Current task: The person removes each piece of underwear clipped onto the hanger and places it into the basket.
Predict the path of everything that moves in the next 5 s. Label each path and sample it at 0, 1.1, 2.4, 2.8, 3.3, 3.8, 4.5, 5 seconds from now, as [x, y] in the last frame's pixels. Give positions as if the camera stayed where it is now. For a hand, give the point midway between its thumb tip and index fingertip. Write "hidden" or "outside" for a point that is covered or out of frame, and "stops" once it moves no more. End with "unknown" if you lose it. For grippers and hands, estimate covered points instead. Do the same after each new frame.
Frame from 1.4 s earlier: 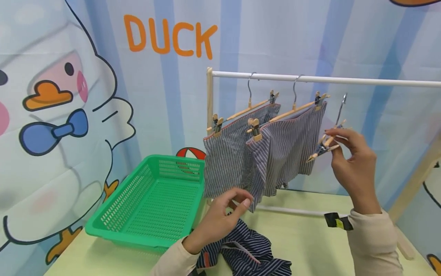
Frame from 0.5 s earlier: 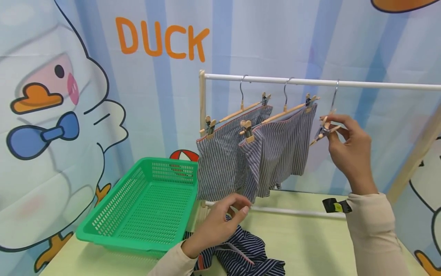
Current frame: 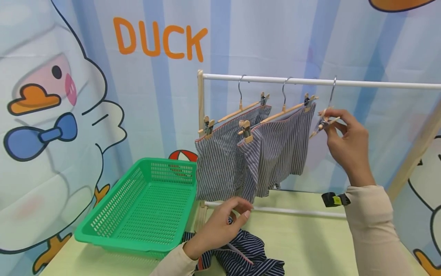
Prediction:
wooden clip hanger: [325, 121] [325, 111] [326, 115] [322, 120] [324, 120] [319, 117] stops
left hand: [249, 206] [252, 212] [251, 217] [251, 216] [249, 216] [247, 217] [244, 217] [243, 221]
right hand: [316, 120] [314, 112] [313, 116] [312, 119] [312, 121] [319, 125] [314, 136] [308, 146]

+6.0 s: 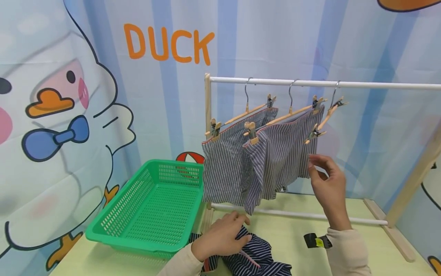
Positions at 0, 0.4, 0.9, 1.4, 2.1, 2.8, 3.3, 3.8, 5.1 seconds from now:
left hand: [249, 225] [247, 227] [245, 231] [243, 235] [242, 237] [238, 243] [232, 239] [235, 236] [241, 223]
right hand: [301, 158] [295, 162] [289, 165] [286, 168] [284, 169] [287, 170] [288, 170] [287, 171] [274, 183]

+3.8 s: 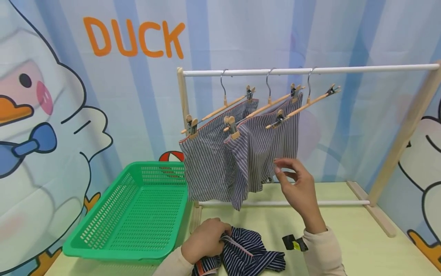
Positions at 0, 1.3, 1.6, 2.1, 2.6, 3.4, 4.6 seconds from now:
navy striped underwear: [240, 252] [244, 249] [243, 247] [244, 242] [246, 236] [245, 227] [242, 229]
left hand: [225, 232] [229, 219] [230, 217] [230, 213] [231, 206] [229, 201] [228, 197]
right hand: [271, 164] [259, 176] [254, 181] [252, 185] [249, 189] [246, 195] [240, 207]

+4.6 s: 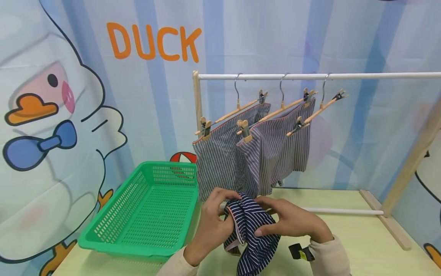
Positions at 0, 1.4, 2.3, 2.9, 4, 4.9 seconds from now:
navy striped underwear: [252, 231] [258, 229] [254, 222] [230, 205] [194, 194] [181, 206]
left hand: [238, 198] [254, 209] [246, 206] [221, 192] [181, 179] [174, 185]
right hand: [249, 210] [251, 205] [253, 205] [255, 204] [261, 198] [262, 195]

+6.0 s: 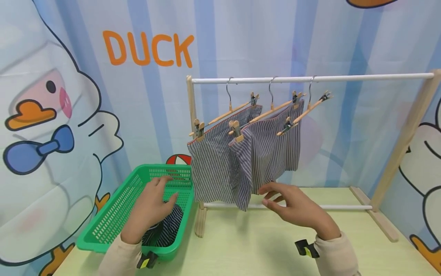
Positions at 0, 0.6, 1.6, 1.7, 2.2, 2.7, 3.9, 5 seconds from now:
gray striped boxer shorts: [265, 151] [265, 151] [265, 151] [265, 151] [265, 151] [265, 151] [278, 150] [274, 147]
left hand: [179, 182] [193, 184] [209, 184] [211, 184] [216, 182] [218, 184] [221, 185] [222, 187]
right hand: [256, 193] [259, 184] [255, 168] [255, 167] [252, 160] [248, 151] [234, 130] [239, 134]

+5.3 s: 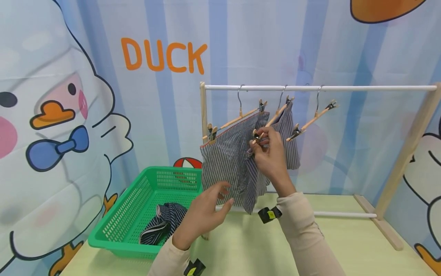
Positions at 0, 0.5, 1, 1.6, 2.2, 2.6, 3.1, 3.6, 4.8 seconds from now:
wooden clip hanger: [275, 117] [276, 115] [276, 115] [274, 116] [273, 124] [270, 135] [269, 143] [268, 147] [268, 156]
gray striped boxer shorts: [287, 150] [289, 147] [287, 146] [286, 144] [283, 149] [278, 156] [276, 163] [275, 167] [275, 176]
left hand: [231, 190] [232, 190] [231, 189] [230, 186] [229, 180] [230, 179] [231, 178] [232, 179] [238, 181]
right hand: [251, 138] [252, 138] [250, 139] [250, 141] [246, 150] [245, 158] [244, 165] [242, 170] [241, 182]

